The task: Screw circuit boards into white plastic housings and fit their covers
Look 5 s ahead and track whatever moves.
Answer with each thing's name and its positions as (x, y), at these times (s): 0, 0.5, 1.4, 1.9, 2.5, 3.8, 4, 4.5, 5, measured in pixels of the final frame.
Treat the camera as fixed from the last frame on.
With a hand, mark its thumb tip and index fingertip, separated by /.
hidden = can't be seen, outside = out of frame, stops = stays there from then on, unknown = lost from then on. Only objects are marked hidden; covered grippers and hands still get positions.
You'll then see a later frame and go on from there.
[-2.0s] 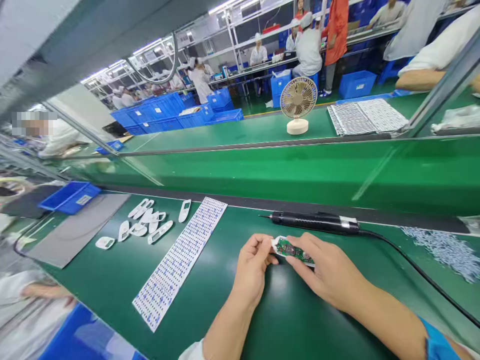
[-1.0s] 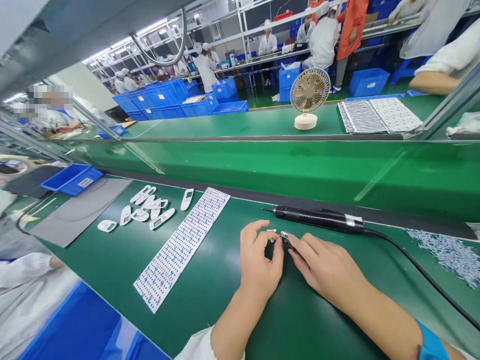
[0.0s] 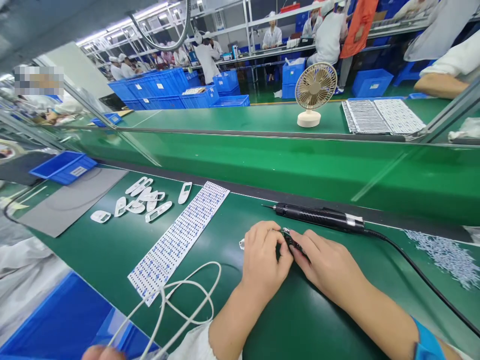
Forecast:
white housing with green circuit board: (293, 241) (287, 240) (306, 237) (304, 241) (298, 243) (293, 245) (293, 243) (296, 242) (298, 243)
small white T-shaped plastic tip: (242, 244) (241, 244) (244, 246) hidden hidden (269, 228) (272, 230) (275, 235) (277, 230)
left hand: (278, 241)/(282, 244) (275, 238)/(280, 239) (245, 259)/(250, 253) (283, 224)/(288, 218) (279, 223)/(283, 220) (267, 220)/(265, 227) (272, 222)/(272, 229) (277, 223)/(279, 233) (278, 223)/(279, 232)
right hand: (297, 246)/(291, 234) (299, 248)/(288, 238) (302, 238)/(302, 225) (301, 244)/(298, 229) (296, 249)/(289, 231) (295, 254)/(286, 238) (294, 252)/(286, 237) (296, 249)/(287, 235) (296, 248)/(290, 231)

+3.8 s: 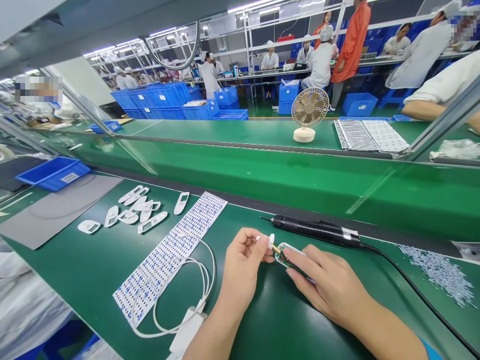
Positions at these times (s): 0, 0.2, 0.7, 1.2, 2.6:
left hand: (267, 233)/(264, 240) (272, 235)/(271, 242) (276, 237)/(278, 247) (277, 237)/(278, 246) (263, 235)/(264, 249)

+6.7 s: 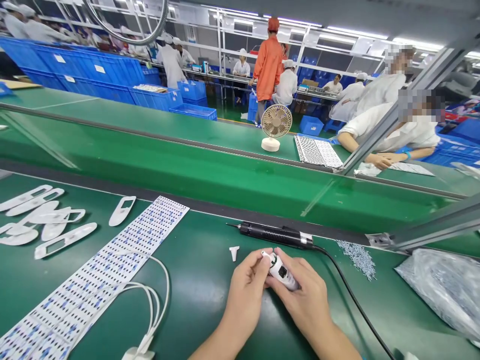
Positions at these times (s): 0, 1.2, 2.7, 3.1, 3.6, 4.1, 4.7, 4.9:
white housing with green circuit board: (281, 276) (267, 262) (276, 271) (276, 249) (257, 269) (270, 276) (276, 266) (274, 262)
white plastic back cover: (282, 271) (268, 258) (276, 269) (276, 253) (259, 268) (267, 274) (275, 262) (273, 259)
small white T-shaped plastic tip: (265, 255) hidden hidden hidden hidden (273, 313) (277, 303) (273, 299)
left hand: (271, 254)/(276, 252) (264, 264)/(266, 238) (270, 271)/(278, 264) (259, 255)/(260, 242) (250, 242)/(249, 245) (267, 256)/(273, 257) (278, 285)/(290, 269) (272, 269)/(285, 256)
right hand: (271, 273)/(275, 250) (270, 259)/(263, 245) (280, 274)/(273, 267) (289, 253)/(284, 246) (267, 272)/(259, 270) (272, 285)/(261, 307) (280, 284)/(261, 299) (278, 274)/(256, 282)

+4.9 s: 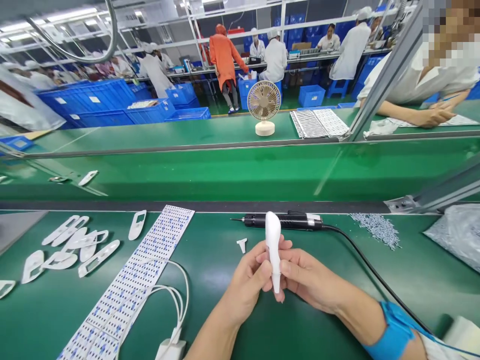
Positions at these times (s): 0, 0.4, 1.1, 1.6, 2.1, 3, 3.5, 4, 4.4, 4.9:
white housing with green circuit board: (275, 250) (268, 250) (273, 247) (268, 251) (264, 250) (270, 267) (273, 260) (270, 263) stops
white plastic back cover: (273, 247) (267, 249) (275, 249) (270, 253) (265, 252) (271, 269) (273, 263) (271, 266) stops
small white T-shaped plastic tip: (277, 286) (265, 276) (247, 261) (244, 260) (237, 253) (247, 259) (250, 246) (246, 242) stops
left hand: (271, 258)/(287, 241) (272, 256)/(273, 234) (272, 263)/(263, 243) (256, 256)/(258, 246) (258, 259)/(247, 236) (266, 267)/(270, 259) (264, 260)/(270, 246) (251, 255)/(262, 234) (247, 254)/(259, 234) (248, 253)/(260, 239)
right hand: (279, 262)/(260, 272) (272, 260)/(269, 249) (297, 239)/(284, 234) (293, 247)/(282, 241) (291, 250)/(284, 242) (278, 273)/(264, 259) (276, 274)/(272, 247) (272, 284)/(267, 258) (270, 285)/(267, 263) (267, 285)/(271, 275)

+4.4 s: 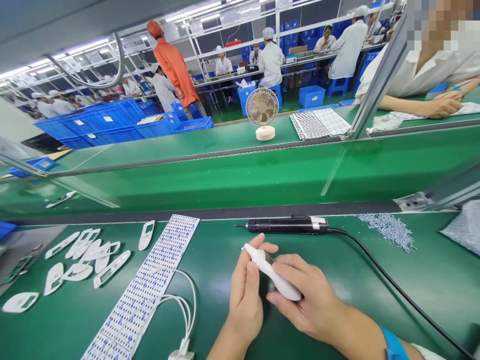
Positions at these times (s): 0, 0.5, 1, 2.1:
left hand: (250, 261)/(262, 240) (251, 260)/(264, 246) (252, 261)/(265, 255) (276, 280)/(278, 256)
right hand: (275, 293)/(271, 270) (272, 293)/(276, 283) (273, 297)/(273, 273) (280, 273)/(273, 254)

